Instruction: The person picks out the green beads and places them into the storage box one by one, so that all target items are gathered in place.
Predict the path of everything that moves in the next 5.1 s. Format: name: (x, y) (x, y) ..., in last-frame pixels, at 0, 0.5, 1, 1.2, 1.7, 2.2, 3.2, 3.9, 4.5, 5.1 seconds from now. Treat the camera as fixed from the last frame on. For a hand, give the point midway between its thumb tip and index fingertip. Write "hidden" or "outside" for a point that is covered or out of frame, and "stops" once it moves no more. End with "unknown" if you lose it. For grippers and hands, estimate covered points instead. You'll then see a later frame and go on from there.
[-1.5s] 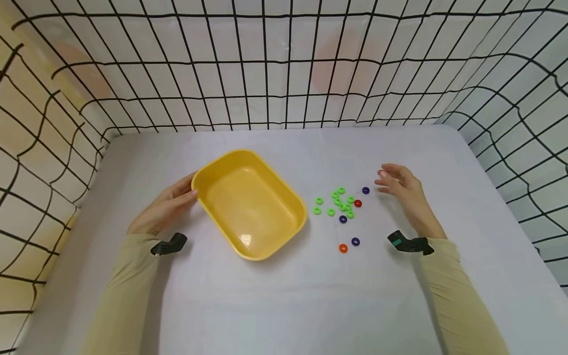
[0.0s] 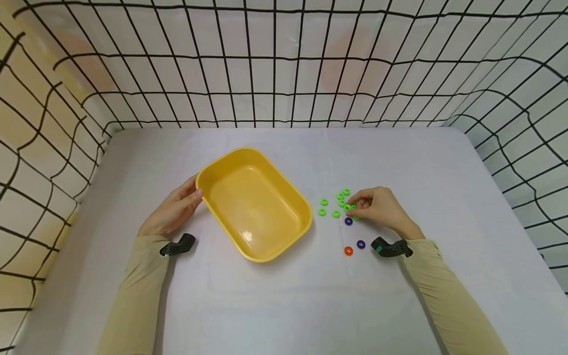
green ring bead: (347, 207) (349, 202) (307, 164) (263, 164) (219, 190) (221, 193) stops
right hand: (352, 210) (353, 205) (311, 168) (268, 168) (225, 192) (226, 195) (291, 139) (327, 200) stops

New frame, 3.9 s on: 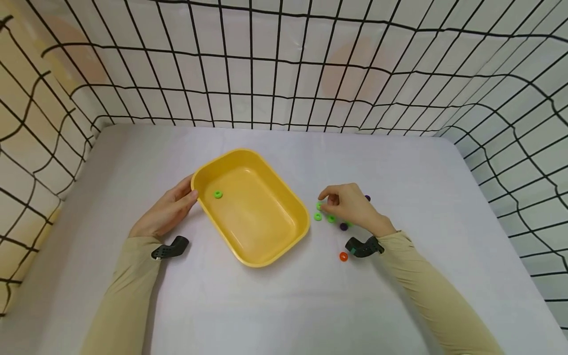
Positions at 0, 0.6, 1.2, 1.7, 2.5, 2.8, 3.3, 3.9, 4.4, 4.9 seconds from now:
green ring bead: (319, 206) (320, 206) (321, 204) (321, 187) (225, 182) (228, 187) stops
right hand: (323, 205) (324, 208) (325, 206) (323, 189) (230, 181) (232, 186) (233, 188) (231, 188) (259, 162) (339, 184)

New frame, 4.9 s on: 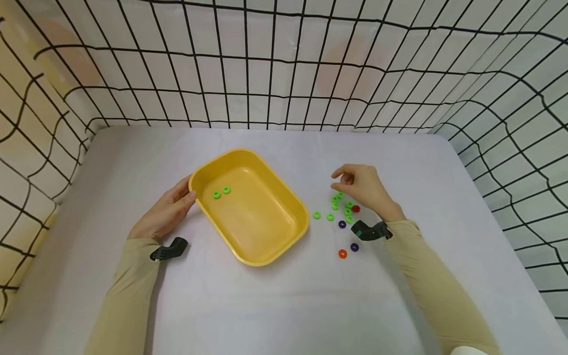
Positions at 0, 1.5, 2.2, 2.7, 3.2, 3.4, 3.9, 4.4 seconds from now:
green ring bead: (341, 195) (342, 193) (289, 154) (231, 175) (233, 181) stops
right hand: (336, 182) (346, 192) (294, 156) (237, 174) (240, 178) stops

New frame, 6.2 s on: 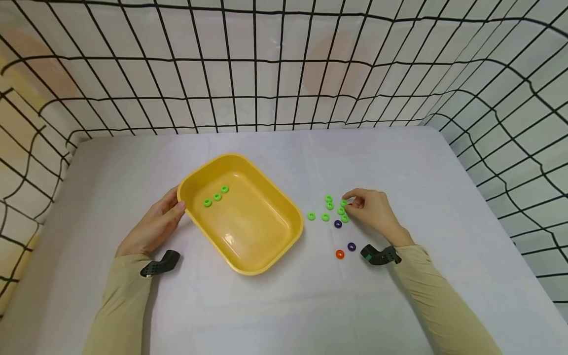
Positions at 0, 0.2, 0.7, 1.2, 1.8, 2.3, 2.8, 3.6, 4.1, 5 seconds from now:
green ring bead: (343, 203) (343, 202) (343, 201) (336, 191) (253, 166) (227, 182) (229, 183) stops
right hand: (348, 203) (347, 203) (346, 202) (339, 191) (257, 167) (236, 180) (235, 182) (242, 159) (322, 192) (315, 215)

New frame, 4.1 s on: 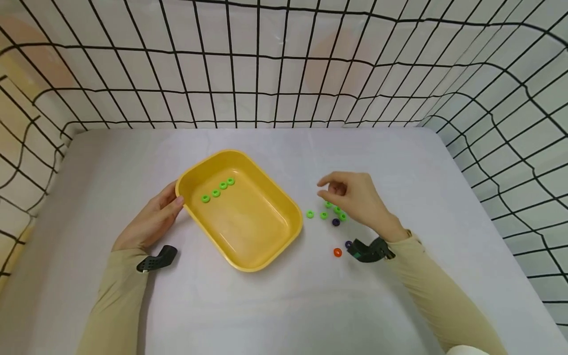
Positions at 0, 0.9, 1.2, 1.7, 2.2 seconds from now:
right hand: (321, 191) (313, 213) stops

